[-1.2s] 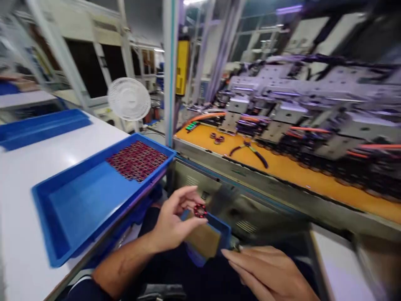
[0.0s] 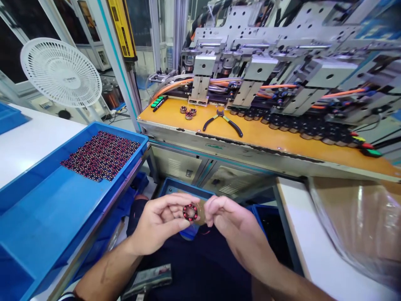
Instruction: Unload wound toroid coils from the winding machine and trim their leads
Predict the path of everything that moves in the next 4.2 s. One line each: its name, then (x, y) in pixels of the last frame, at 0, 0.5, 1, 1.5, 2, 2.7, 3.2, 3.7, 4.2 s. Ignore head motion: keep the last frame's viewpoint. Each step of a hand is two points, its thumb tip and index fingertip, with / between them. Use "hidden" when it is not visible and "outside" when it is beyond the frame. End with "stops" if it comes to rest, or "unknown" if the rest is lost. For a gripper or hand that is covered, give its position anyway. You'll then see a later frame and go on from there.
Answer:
red wound toroid coil: (190, 212) (192, 222) (201, 229) (202, 239) (201, 238) (200, 242) (195, 242) (200, 247) (201, 243)
left hand: (191, 225)/(194, 206) (194, 235)/(198, 215) (202, 243)/(206, 221) (204, 256)/(209, 229) (203, 254)/(207, 229) (202, 267)/(206, 231) (198, 272)/(202, 237) (196, 269)/(207, 238) (205, 271)/(210, 235)
right hand: (210, 216)/(209, 220) (209, 207)/(215, 222) (215, 221)/(218, 221) (199, 211)/(212, 225) (206, 230)/(208, 241) (210, 240)/(216, 259) (227, 242)/(223, 240) (222, 256)/(213, 247) (222, 246)/(212, 250)

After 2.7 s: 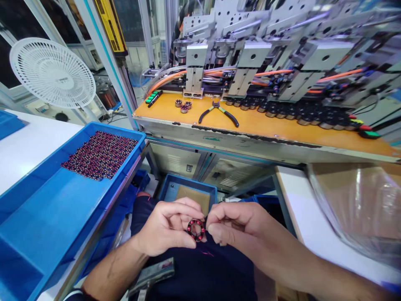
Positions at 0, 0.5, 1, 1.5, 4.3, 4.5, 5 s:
red wound toroid coil: (196, 230) (191, 230) (196, 234) (197, 231) (190, 212) (191, 219) (195, 206)
left hand: (198, 253)/(202, 219) (194, 257)/(198, 224) (193, 254)/(202, 225) (201, 256)/(205, 222) (185, 238)/(185, 214) (176, 224)/(182, 207) (194, 227)/(189, 211)
right hand: (206, 227)/(213, 244) (222, 227)/(219, 226) (215, 239)/(208, 233) (217, 232)/(207, 235) unknown

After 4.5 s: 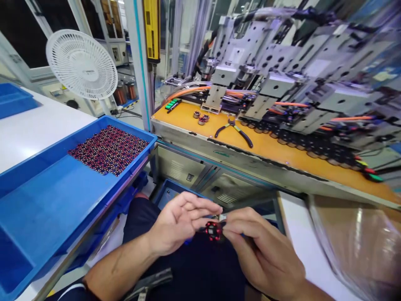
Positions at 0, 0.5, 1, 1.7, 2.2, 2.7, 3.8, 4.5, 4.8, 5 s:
red wound toroid coil: (214, 231) (215, 218) (211, 213) (219, 214) (218, 220) (220, 221) (206, 209) (189, 186) (194, 192) (198, 196)
black and green cutting pliers: (233, 128) (233, 128) (233, 128) (233, 128) (233, 128) (233, 128) (233, 128) (240, 150) (220, 223) (214, 233)
left hand: (202, 234)/(203, 217) (214, 239)/(210, 222) (214, 231)/(212, 215) (197, 197)/(200, 195) (226, 232)/(227, 211) (223, 234)/(225, 219) (200, 217)/(204, 214) (189, 194)/(195, 192) (194, 198)/(201, 195) (197, 202)/(205, 199)
right hand: (230, 227)/(224, 234) (235, 221)/(231, 229) (223, 218)/(226, 237) (217, 220)/(216, 210) (222, 228)/(221, 225) (230, 228)/(228, 232) (230, 150)/(232, 152) (246, 168)/(244, 149) (220, 237)/(215, 217) (215, 258)/(210, 224)

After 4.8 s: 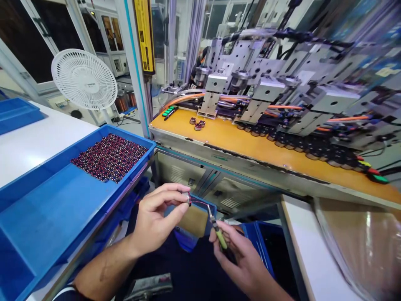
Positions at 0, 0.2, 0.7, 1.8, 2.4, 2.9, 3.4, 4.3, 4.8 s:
red wound toroid coil: (186, 199) (190, 203) (192, 209) (191, 211) (190, 214) (189, 215) (185, 216) (171, 205) (95, 193)
black and green cutting pliers: (217, 229) (211, 240) (209, 239) (223, 246) (212, 242) (210, 241) (229, 203) (235, 133) (235, 133)
left hand: (186, 205)/(192, 202) (189, 209)/(196, 206) (191, 217)/(197, 212) (188, 222)/(181, 211) (186, 225)/(184, 211) (185, 225)/(184, 211) (184, 224)/(180, 204) (175, 221)/(173, 198) (106, 193)/(102, 191)
right hand: (217, 245)/(211, 223) (212, 266)/(206, 230) (210, 263)/(203, 227) (233, 282)/(217, 238) (222, 274)/(211, 233) (218, 268)/(205, 233) (232, 210)/(222, 188) (232, 133)/(237, 133) unknown

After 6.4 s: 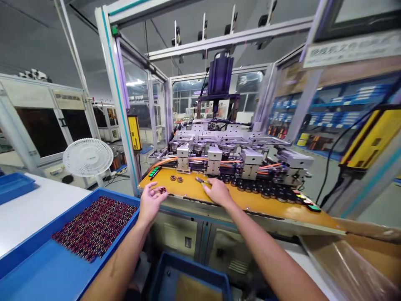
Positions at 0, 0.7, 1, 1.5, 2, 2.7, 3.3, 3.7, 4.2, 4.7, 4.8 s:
red wound toroid coil: (163, 191) (177, 260) (175, 259) (184, 273) (184, 282) (185, 293) outside outside outside outside outside
left hand: (169, 191)/(158, 183) (177, 270)/(169, 241) (179, 273)/(165, 236) (188, 290)/(173, 243) (184, 298)/(171, 247) outside/(187, 274) outside outside/(198, 300) outside/(192, 294) outside/(190, 293) outside/(190, 293)
right hand: (201, 182)/(203, 180) (188, 286)/(188, 295) outside (184, 270)/(193, 284) (192, 274)/(197, 294) (198, 283)/outside (196, 298)/(199, 292) (185, 278)/(194, 294) (193, 292)/outside (192, 299)/outside (192, 300)/outside

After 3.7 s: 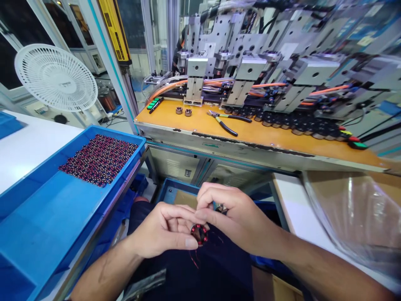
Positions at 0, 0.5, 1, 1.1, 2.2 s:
left hand: (201, 250)/(208, 226) (199, 246)/(202, 223) (197, 264)/(201, 224) (197, 265)/(201, 225) (196, 261)/(202, 228)
right hand: (195, 209)/(205, 222) (203, 220)/(207, 237) (203, 228)/(209, 248) (203, 229)/(209, 249) (212, 234)/(203, 238)

